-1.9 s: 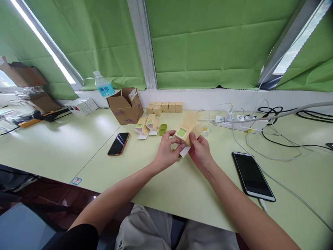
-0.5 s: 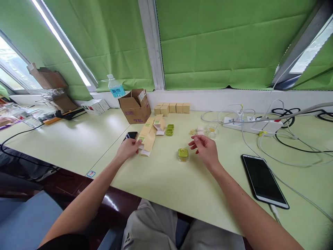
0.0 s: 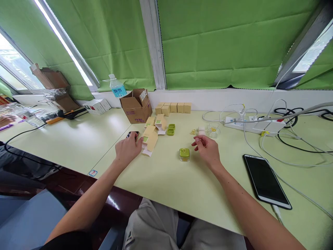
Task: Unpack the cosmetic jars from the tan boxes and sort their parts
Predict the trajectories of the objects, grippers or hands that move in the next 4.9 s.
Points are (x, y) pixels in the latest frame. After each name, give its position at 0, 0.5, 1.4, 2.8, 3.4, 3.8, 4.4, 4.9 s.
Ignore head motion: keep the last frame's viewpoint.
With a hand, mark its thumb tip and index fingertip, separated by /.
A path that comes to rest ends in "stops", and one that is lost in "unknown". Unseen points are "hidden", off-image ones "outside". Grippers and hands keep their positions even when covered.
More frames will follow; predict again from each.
green jar lid: (184, 153) (184, 152) (181, 133) (183, 144) (185, 141) (186, 140) (186, 139) (183, 137)
clear plastic jar: (184, 158) (184, 158) (201, 138) (215, 136) stops
pink makeup sponge: hidden hidden (183, 137) (185, 145) (189, 144) (188, 142) (195, 136) (200, 137)
left hand: (142, 138)/(137, 137) (174, 151)/(176, 145) (180, 129)/(179, 130) (183, 141)/(183, 143) (187, 142)/(190, 140) (182, 140)/(187, 142) (191, 142)/(188, 138) (187, 142)/(183, 133)
right hand: (195, 137)/(193, 140) (185, 157)/(185, 144) (198, 143)/(200, 136) (191, 146)/(183, 140) (190, 146)/(186, 138) (188, 146)/(184, 141) (195, 138)/(195, 133) (204, 139)/(200, 137)

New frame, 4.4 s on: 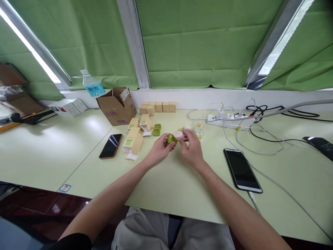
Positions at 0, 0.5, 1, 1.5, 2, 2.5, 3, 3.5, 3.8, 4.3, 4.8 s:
green jar lid: (172, 140) (168, 137) (169, 138) (173, 141) (176, 142) (176, 142) (175, 142) (174, 144) (169, 139) (159, 131) (160, 123)
pink makeup sponge: (180, 136) (186, 136) (187, 137) hidden hidden hidden hidden hidden hidden hidden (188, 138)
small gold clip: hidden hidden hidden hidden hidden hidden hidden (179, 140) (184, 134) (180, 134) (178, 135)
left hand: (176, 142)/(174, 138) (173, 143)/(169, 133) (173, 143)/(169, 134) (177, 149)/(176, 137) (173, 142)/(175, 137) (174, 141)/(173, 144) (175, 140)/(174, 141) (180, 151)/(180, 140) (172, 144)/(171, 136) (163, 137)/(159, 127) (161, 127)/(163, 119)
right hand: (181, 138)/(180, 133) (190, 138)/(186, 136) (190, 140)/(188, 135) (180, 141)/(174, 143) (179, 140)/(174, 141) (180, 142)/(174, 142) (180, 142)/(175, 143) (180, 143)/(175, 145) (186, 133)/(184, 133) (180, 134)/(178, 135) (172, 156)/(172, 160)

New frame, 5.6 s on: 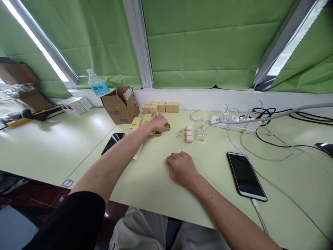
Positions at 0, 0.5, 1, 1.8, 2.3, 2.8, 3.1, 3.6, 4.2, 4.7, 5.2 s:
tan box with green label: (175, 107) (175, 107) (178, 106) (180, 134) (176, 147) (180, 145) (180, 145) (179, 146) (179, 146) (179, 145) (193, 136)
left hand: (168, 127)/(167, 125) (158, 114)/(160, 104) (175, 114)/(176, 104) (176, 132)/(172, 126) (167, 144)/(172, 134) (167, 143)/(169, 148) (171, 145)/(172, 137) (168, 140)/(168, 142) (171, 145)/(173, 142) (169, 139)/(165, 141) (172, 144)/(170, 145)
right hand: (169, 162)/(170, 166) (169, 163)/(169, 167) (170, 165)/(169, 166) (178, 146)/(188, 128) (178, 153)/(177, 143) (180, 149)/(182, 139) (180, 150)/(181, 139) (180, 151)/(179, 140) (182, 151)/(180, 140) (185, 149)/(181, 138) (189, 140)/(199, 131)

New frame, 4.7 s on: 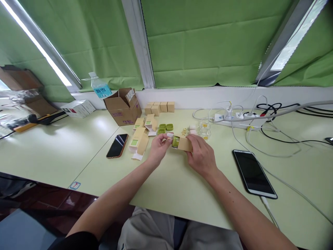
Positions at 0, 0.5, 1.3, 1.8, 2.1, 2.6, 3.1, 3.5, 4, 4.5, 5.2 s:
tan box with green label: (185, 144) (198, 134) (188, 132) (188, 134) (188, 133) (186, 135) (189, 133) (187, 131) (191, 132) (190, 136) (151, 124)
green jar lid: (175, 142) (177, 147) (179, 152) stops
left hand: (173, 138)/(169, 140) (177, 143)/(174, 145) (185, 146)/(182, 130) (186, 147)/(182, 131) (186, 148)/(182, 132) (183, 152)/(180, 134) (182, 158)/(181, 135) (182, 143)/(176, 134) (178, 148)/(185, 145) (181, 144)/(178, 141) unknown
right hand: (190, 148)/(186, 137) (194, 139)/(204, 129) (193, 138)/(190, 131) (190, 141)/(188, 133) (190, 141)/(187, 133) (187, 144)/(185, 134) (191, 138)/(188, 133) (190, 138)/(190, 132) (192, 135)/(190, 133) (189, 138)/(190, 135) (188, 138)/(186, 138)

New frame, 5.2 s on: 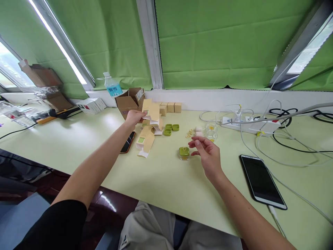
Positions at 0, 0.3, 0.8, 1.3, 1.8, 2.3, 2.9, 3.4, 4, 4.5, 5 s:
tan box with green label: (158, 123) (148, 120) (150, 117) stops
green jar lid: (184, 151) (184, 151) (184, 151) (187, 151) (186, 147) (180, 141) (180, 142) (182, 147) (187, 145) (187, 148) (188, 150)
clear plastic jar: (184, 157) (184, 157) (184, 157) (186, 157) (185, 154) (209, 142) (212, 143) stops
pink makeup sponge: hidden hidden hidden hidden hidden (179, 143) (180, 144) (182, 150) (186, 147) stops
right hand: (194, 139)/(192, 139) (194, 140)/(191, 140) (198, 140)/(196, 140) (185, 160)/(185, 149) (183, 155)/(185, 147) (206, 148)/(208, 140) (213, 147)/(213, 139) (187, 151)/(180, 146) (186, 150)/(183, 142) (186, 149)/(184, 146) (185, 149)/(184, 145)

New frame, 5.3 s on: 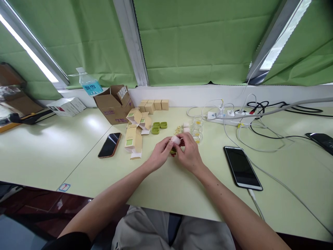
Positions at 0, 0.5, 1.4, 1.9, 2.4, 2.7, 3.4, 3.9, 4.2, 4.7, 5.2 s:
green jar lid: (173, 151) (165, 147) (164, 146) (171, 147) (178, 141) (177, 143) (177, 145) (172, 142) (175, 146) (167, 138) (160, 134)
pink makeup sponge: (176, 140) (185, 141) (187, 141) hidden hidden hidden hidden hidden hidden hidden hidden
left hand: (176, 141)/(177, 143) (172, 137)/(169, 139) (162, 130)/(168, 137) (166, 135)/(173, 135) (175, 143)/(175, 153) (174, 143)/(174, 150) (174, 142)/(174, 149) (176, 148)/(176, 137) (178, 152)/(179, 142) (171, 143)/(166, 134) (163, 139)/(162, 130)
right hand: (174, 143)/(175, 139) (187, 143)/(185, 138) (183, 143)/(184, 138) (171, 152)/(168, 142) (175, 146)/(175, 135) (173, 150)/(174, 138) (172, 150)/(174, 139) (176, 146)/(173, 143) (180, 146)/(176, 148) (186, 137)/(183, 138) (186, 133)/(183, 135)

